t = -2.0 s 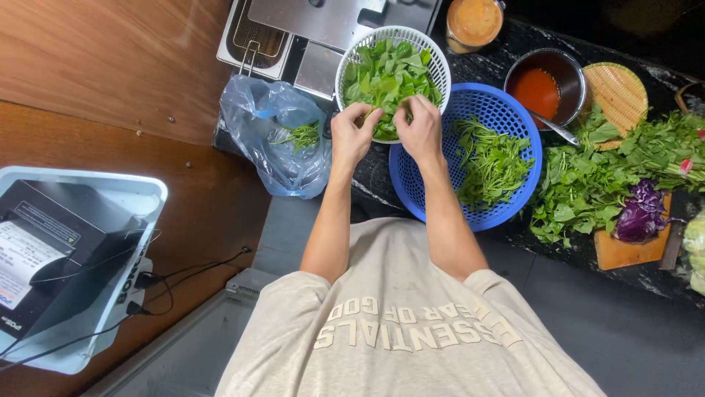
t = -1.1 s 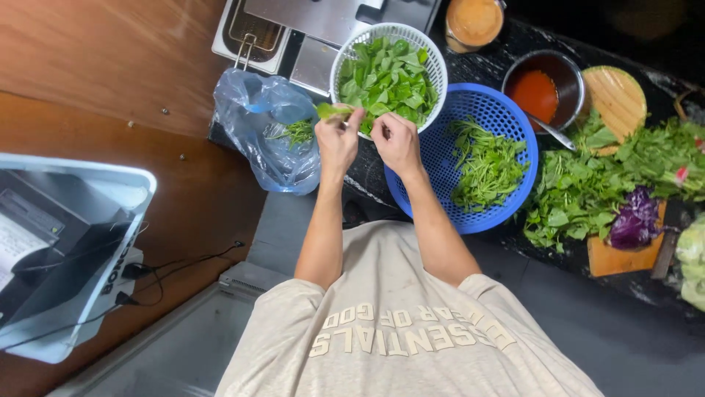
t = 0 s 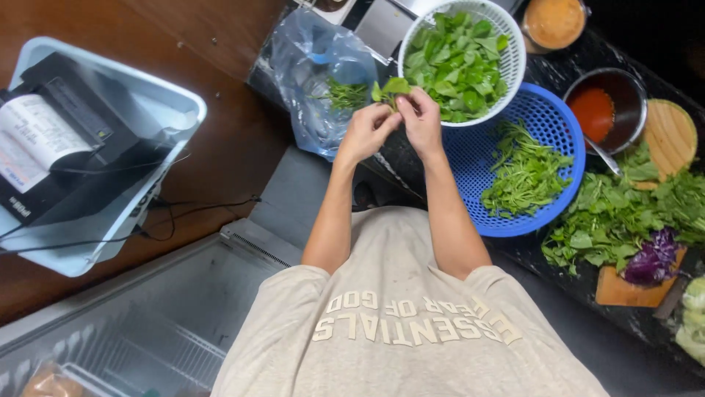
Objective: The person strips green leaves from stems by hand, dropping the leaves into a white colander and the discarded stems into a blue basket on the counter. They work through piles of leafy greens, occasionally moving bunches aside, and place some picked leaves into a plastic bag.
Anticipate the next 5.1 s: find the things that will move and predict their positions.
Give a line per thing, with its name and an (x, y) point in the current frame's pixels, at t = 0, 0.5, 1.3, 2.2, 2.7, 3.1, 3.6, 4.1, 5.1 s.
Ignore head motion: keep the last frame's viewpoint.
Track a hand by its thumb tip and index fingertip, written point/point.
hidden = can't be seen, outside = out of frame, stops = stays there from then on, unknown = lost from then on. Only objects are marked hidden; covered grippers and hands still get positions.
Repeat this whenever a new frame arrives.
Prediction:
long green leafy sprig: hidden hidden (676, 225) (664, 178) (647, 167) (641, 168) (595, 112) (592, 97) (588, 94)
left hand: (398, 117)/(391, 122) (565, 177)/(567, 161) (643, 226)/(637, 217) (622, 170)/(620, 174) (614, 169)/(615, 174) (617, 152)/(632, 173) (589, 142)/(594, 150) (591, 132)/(593, 140) (547, 99)/(532, 120)
right hand: (400, 99)/(398, 101) (575, 187)/(579, 190) (692, 244)/outside (643, 200)/(655, 194) (617, 188)/(622, 178) (628, 178)/(629, 170) (643, 176)/(647, 170) (566, 162)/(563, 162) (571, 144)/(576, 143)

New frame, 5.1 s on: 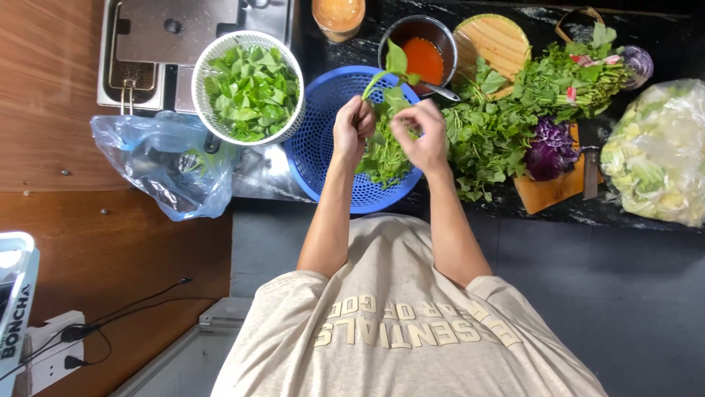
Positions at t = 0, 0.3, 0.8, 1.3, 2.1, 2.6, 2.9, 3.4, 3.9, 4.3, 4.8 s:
long green leafy sprig: (382, 75) (381, 88) (362, 96) (355, 112) (354, 122) (323, 139) (301, 166) (281, 171) (270, 158) (264, 178) (252, 148)
left hand: (355, 96)/(358, 118) (358, 96)/(357, 121) (338, 104)/(338, 130) (331, 127)/(335, 152) (325, 136)/(330, 162) (303, 145)/(300, 171) (289, 159)/(279, 182) (272, 169)/(261, 189) (253, 153)/(249, 179) (230, 126)/(253, 129) (256, 123)/(264, 122)
right hand: (393, 122)/(398, 118) (387, 108)/(401, 97) (364, 122)/(368, 120) (362, 128)/(360, 126) (358, 135)/(360, 137) (363, 117)/(376, 112) (312, 166)/(330, 153) (289, 165)/(291, 160) (294, 119)/(301, 121) (258, 106)/(260, 86) (265, 132)/(269, 131)

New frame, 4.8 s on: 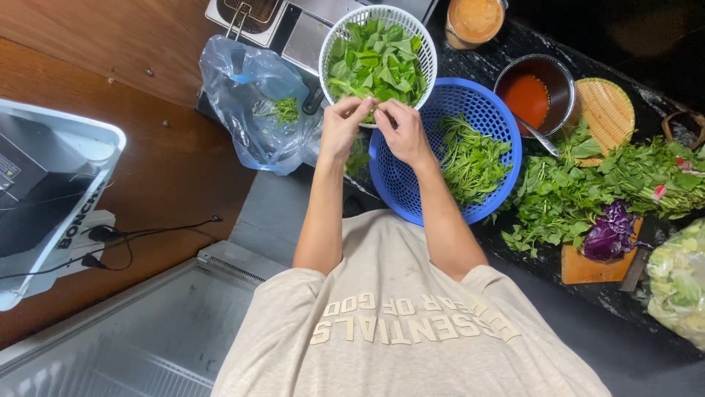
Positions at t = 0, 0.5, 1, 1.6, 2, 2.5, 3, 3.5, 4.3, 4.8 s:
long green leafy sprig: (355, 121) (269, 148) (199, 157) (288, 158) (412, 148) (446, 148) (433, 167) (410, 159) (382, 116) (366, 103)
left hand: (370, 101)/(374, 102) (295, 121)/(291, 117) (232, 137)/(230, 137) (351, 151)/(341, 146) (361, 94)/(369, 114) (437, 132)/(434, 123) (428, 147)/(427, 143) (403, 139)/(399, 138) (354, 122)/(357, 121) (347, 116)/(348, 108)
right hand: (377, 113)/(379, 113) (303, 121)/(309, 125) (297, 118)/(300, 121) (347, 109)/(342, 107) (453, 139)/(448, 124) (451, 144)/(453, 141) (441, 147)/(443, 146) (415, 143)/(415, 142) (407, 123)/(399, 121) (376, 142)/(377, 139)

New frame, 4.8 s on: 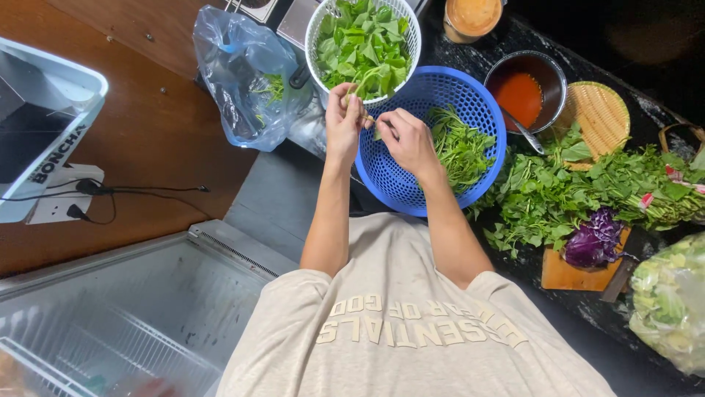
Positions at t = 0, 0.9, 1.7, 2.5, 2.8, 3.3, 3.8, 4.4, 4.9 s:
long green leafy sprig: (374, 82) (378, 83) (391, 93) (379, 101) (357, 107) (376, 123) (393, 110) (399, 100) (391, 96)
left hand: (353, 94)/(355, 87) (354, 97)/(357, 87) (368, 103)/(371, 100) (361, 104)/(360, 101) (348, 106)/(353, 102) (357, 109)/(360, 108) (375, 100)/(377, 106) (385, 105)/(388, 108) (377, 99)/(379, 102)
right hand: (380, 123)/(382, 121) (375, 128)/(376, 131) (399, 105)/(390, 102) (379, 117)/(375, 121) (412, 95)/(405, 100) (393, 102)/(381, 105) (400, 120)/(396, 113) (422, 95)/(412, 110) (404, 114)/(402, 117)

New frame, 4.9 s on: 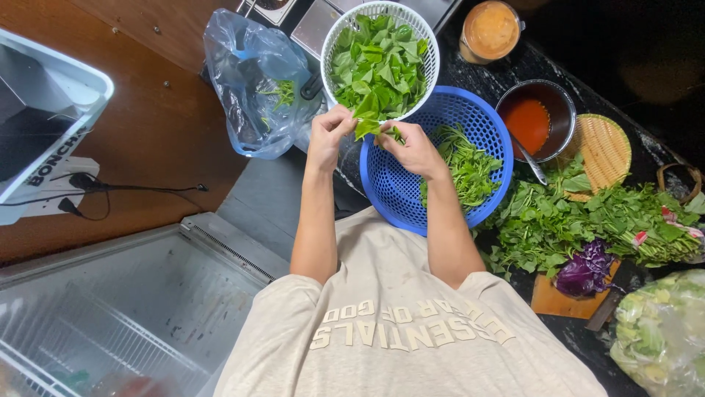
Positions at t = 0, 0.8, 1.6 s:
long green leafy sprig: (369, 119) (364, 136) (355, 130)
left hand: (354, 120)/(357, 123) (353, 115)/(349, 112) (351, 115)/(347, 111)
right hand: (379, 137)/(378, 140) (366, 126)/(368, 124) (364, 131)/(360, 116)

